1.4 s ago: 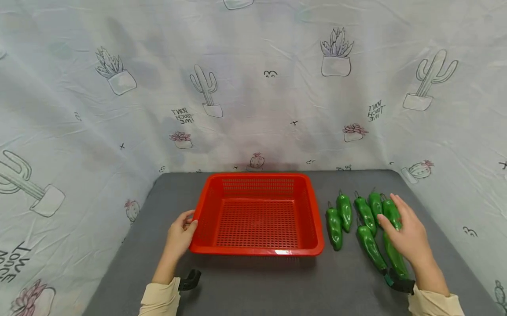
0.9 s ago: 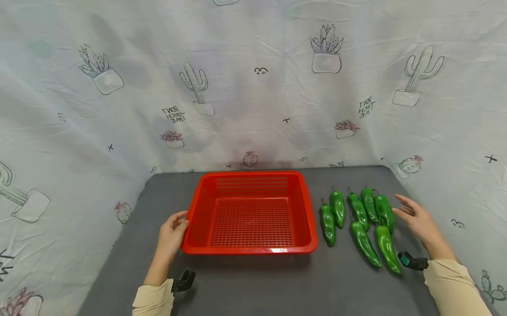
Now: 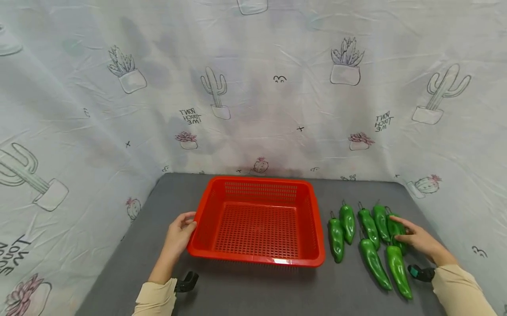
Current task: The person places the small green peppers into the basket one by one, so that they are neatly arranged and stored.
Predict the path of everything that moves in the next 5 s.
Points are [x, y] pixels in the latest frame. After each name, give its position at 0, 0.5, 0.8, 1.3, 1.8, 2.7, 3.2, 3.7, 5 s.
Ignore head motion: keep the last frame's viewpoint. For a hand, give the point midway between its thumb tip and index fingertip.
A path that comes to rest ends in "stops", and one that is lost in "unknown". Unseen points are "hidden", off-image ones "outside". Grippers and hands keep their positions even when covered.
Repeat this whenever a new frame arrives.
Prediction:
dark green pepper: [396, 233] [395, 231] [395, 231] [397, 231] [405, 234] [385, 206] [353, 195] [328, 189] [271, 190]
right hand: [393, 228] [390, 230] [390, 230] [392, 228] [401, 227] [381, 199] [349, 192] [324, 187] [264, 188]

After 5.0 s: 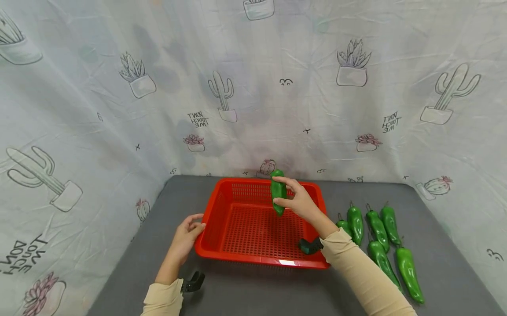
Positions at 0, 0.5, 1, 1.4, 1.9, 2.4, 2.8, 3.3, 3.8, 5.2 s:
dark green pepper: [279, 191] [263, 195] [251, 200] [244, 207] [239, 214] [237, 218] [235, 219] [234, 225] [233, 228] [228, 228]
right hand: [271, 189] [256, 192] [241, 197] [235, 206] [230, 213] [228, 215] [226, 217] [224, 222] [224, 225] [235, 211]

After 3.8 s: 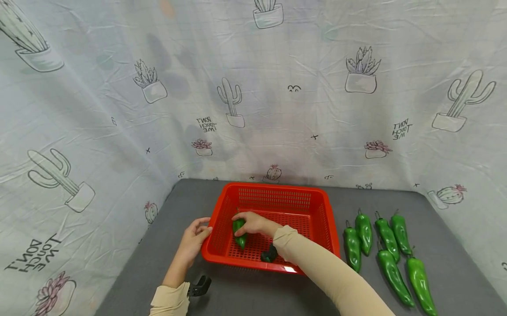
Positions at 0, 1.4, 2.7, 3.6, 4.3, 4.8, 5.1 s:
right hand: [230, 229] [242, 215] [310, 193] [382, 224] [422, 255] [413, 270] [409, 270]

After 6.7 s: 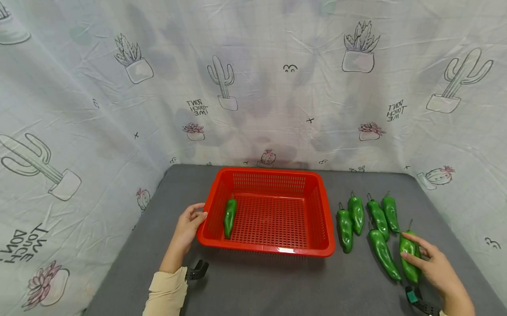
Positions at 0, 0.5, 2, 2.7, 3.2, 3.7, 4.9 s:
light green pepper: [410, 256] [406, 238] [332, 188] [294, 177] [270, 183] [255, 194] [245, 209]
right hand: [402, 241] [399, 225] [323, 182] [285, 170] [260, 175] [243, 188] [234, 204]

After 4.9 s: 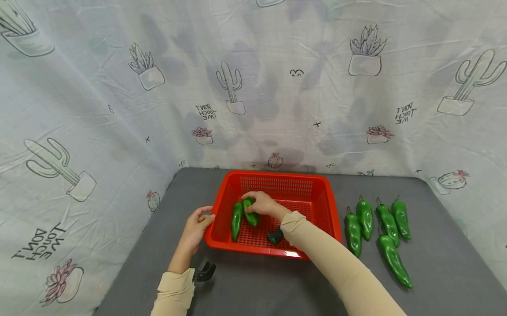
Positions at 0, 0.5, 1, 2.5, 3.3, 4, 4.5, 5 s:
right hand: [240, 206] [240, 209] [242, 213] [270, 182] [334, 170] [394, 193] [401, 209] [398, 213]

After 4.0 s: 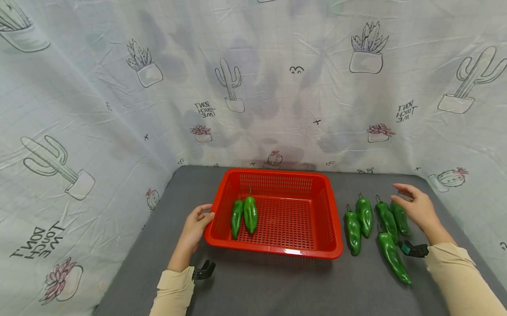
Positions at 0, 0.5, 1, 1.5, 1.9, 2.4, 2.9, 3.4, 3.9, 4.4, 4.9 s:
dark green pepper: [399, 217] [399, 217] [400, 217] [399, 216] [399, 215] [405, 214] [396, 202] [372, 191] [350, 186] [326, 182] [306, 181]
right hand: [393, 190] [401, 206] [397, 210] [394, 210] [392, 210] [400, 207] [389, 193] [368, 184] [346, 178] [320, 175] [299, 176]

